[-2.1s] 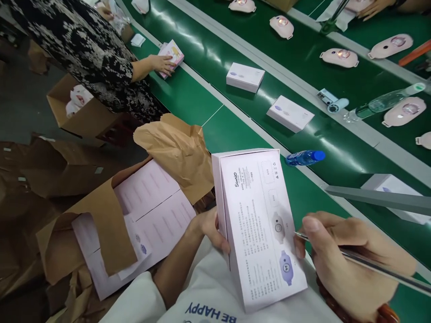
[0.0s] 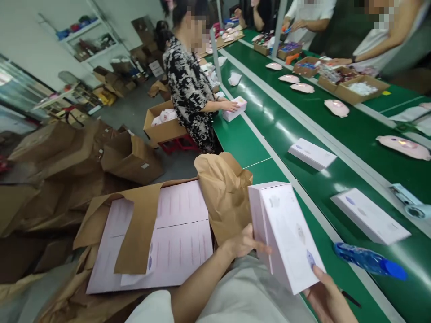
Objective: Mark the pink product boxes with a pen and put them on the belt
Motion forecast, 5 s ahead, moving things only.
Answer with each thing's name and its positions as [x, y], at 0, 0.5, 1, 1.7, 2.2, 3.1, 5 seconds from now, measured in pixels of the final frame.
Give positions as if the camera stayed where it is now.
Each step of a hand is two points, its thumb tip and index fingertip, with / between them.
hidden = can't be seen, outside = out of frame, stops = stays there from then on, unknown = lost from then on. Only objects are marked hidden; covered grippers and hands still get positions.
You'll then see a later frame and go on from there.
pen with black cap: [349, 297] [303, 240] [273, 205] [303, 286] [313, 290] [328, 295] outside
pink product box: [286, 235] [254, 159] [234, 113] stops
pink product box: [145, 267] hidden hidden [264, 261] [290, 259] [297, 256] hidden
left hand: [275, 257]/[277, 227] [175, 248]/[176, 243] [151, 248]/[142, 245] [261, 278]/[246, 247] [284, 292]/[261, 255] [275, 272]/[274, 242] unknown

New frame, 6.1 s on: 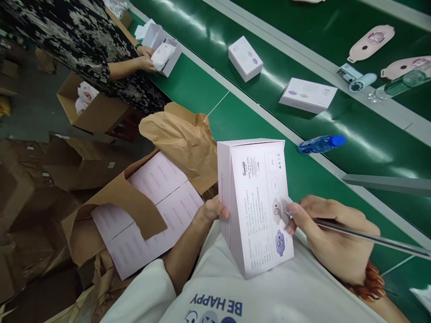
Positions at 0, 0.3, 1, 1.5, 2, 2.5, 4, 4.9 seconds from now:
pen with black cap: [360, 235] [360, 234] [317, 209] [262, 147] [234, 114] [262, 185] [240, 217] [235, 217]
pink product box: [256, 206] [256, 206] [250, 182] [245, 122] [209, 97] stops
pink product box: hidden hidden hidden [186, 201] [186, 201] [186, 201] [193, 209] [183, 219]
left hand: [236, 200]/[243, 202] [237, 204]/[246, 205] [220, 186]/[243, 179] [199, 200]/[196, 196] [203, 201]/[192, 192] [202, 197]/[191, 198] [201, 195]/[190, 195] [194, 206]/[179, 205]
right hand: [285, 208]/[301, 232] [285, 207]/[302, 231] [287, 192]/[270, 176] [249, 126]/[253, 128] [222, 113]/[222, 116] [246, 177]/[248, 179] [227, 220]/[220, 220] [230, 216]/[224, 223]

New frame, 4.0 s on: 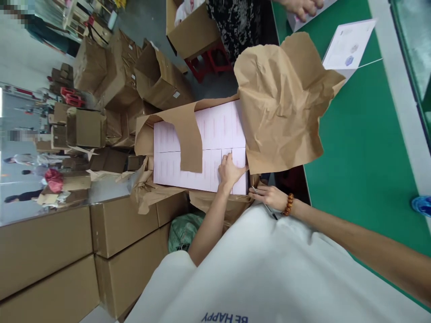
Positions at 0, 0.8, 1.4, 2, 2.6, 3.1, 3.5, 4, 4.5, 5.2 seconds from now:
pen with black cap: [268, 208] [270, 206] [359, 229] [393, 230] [399, 217] [416, 220] [409, 215] outside outside outside
pink product box: [238, 171] [235, 175] [328, 208] outside outside outside outside outside outside outside
left hand: [244, 165]/[235, 158] [237, 170]/[224, 160] [289, 209]/[272, 170] [332, 216]/[314, 163] [343, 214]/[327, 164] [335, 212]/[333, 170] [339, 220]/[342, 172] [348, 198]/[353, 174] [349, 206]/[365, 182] [337, 178]/[354, 192]
right hand: [252, 201]/[247, 196] [266, 201]/[254, 202] [329, 187]/[307, 183] [400, 205]/[370, 198] [397, 215]/[389, 211] [362, 198]/[419, 213] [351, 207]/[420, 215] [391, 222]/outside [388, 224]/outside [367, 259]/outside

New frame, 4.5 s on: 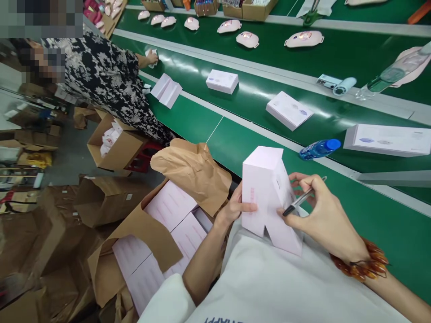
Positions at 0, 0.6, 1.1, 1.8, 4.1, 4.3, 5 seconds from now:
pen with black cap: [304, 196] [322, 238] [385, 266] [401, 258] [236, 140] [241, 147] [245, 212]
pink product box: [269, 199] [267, 203] [284, 228] [285, 229] [203, 129] stops
pink product box: [196, 231] [196, 231] [196, 231] [196, 231] [196, 231] [200, 234] [205, 232]
left hand: [258, 208]/[260, 183] [242, 196]/[265, 190] [260, 254]/[271, 231] [262, 257]/[269, 241] [216, 244]/[202, 234] [219, 237]/[205, 227] [218, 237]/[200, 221]
right hand: [275, 205]/[305, 193] [282, 239]/[320, 235] [368, 248]/[338, 236] [329, 221]/[361, 262] [220, 139]/[220, 140] [229, 141]/[232, 145] [224, 207]/[221, 205]

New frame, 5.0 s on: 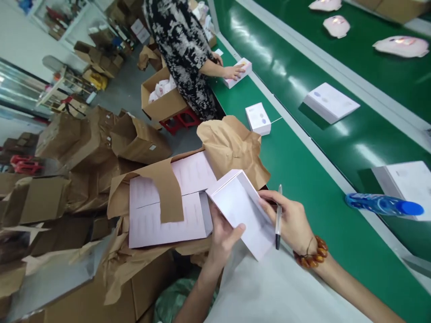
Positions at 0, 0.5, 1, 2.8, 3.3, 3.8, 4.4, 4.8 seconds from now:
pen with black cap: [279, 217] [337, 235] [330, 223] [334, 235] [357, 250] [414, 294] [406, 295] [391, 291]
pink product box: [242, 214] [296, 219] [314, 211] [328, 203] [330, 210] [332, 224] [339, 232] [332, 235]
left hand: [240, 223]/[222, 200] [271, 242]/[257, 194] [289, 237]/[273, 194] [288, 241]/[285, 206] [287, 219]/[288, 193] [272, 191]/[279, 184] [272, 184]/[283, 184] [273, 184]/[290, 187]
right hand: [258, 202]/[253, 198] [315, 210]/[308, 206] [333, 223]/[316, 218] [297, 224]/[330, 226] [314, 229]/[365, 242] [361, 240]/[351, 214] [362, 247]/[338, 235] [356, 245]/[332, 237]

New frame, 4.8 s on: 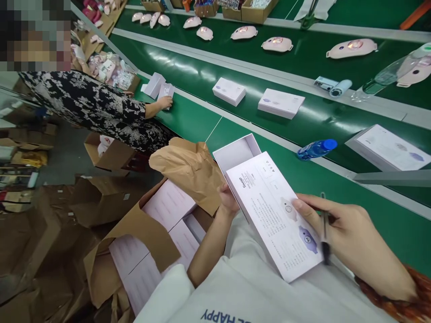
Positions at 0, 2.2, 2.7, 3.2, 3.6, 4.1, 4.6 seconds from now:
pen with black cap: [325, 229] hidden [385, 270] [405, 240] [315, 197] [257, 147] hidden
pink product box: [269, 210] [275, 220] [271, 213] [268, 206] [257, 185] [236, 145] [198, 126]
pink product box: [187, 239] [187, 239] [187, 239] [187, 239] [187, 239] [187, 239] [194, 245]
left hand: [231, 182]/[247, 176] [254, 239]/[261, 210] unknown

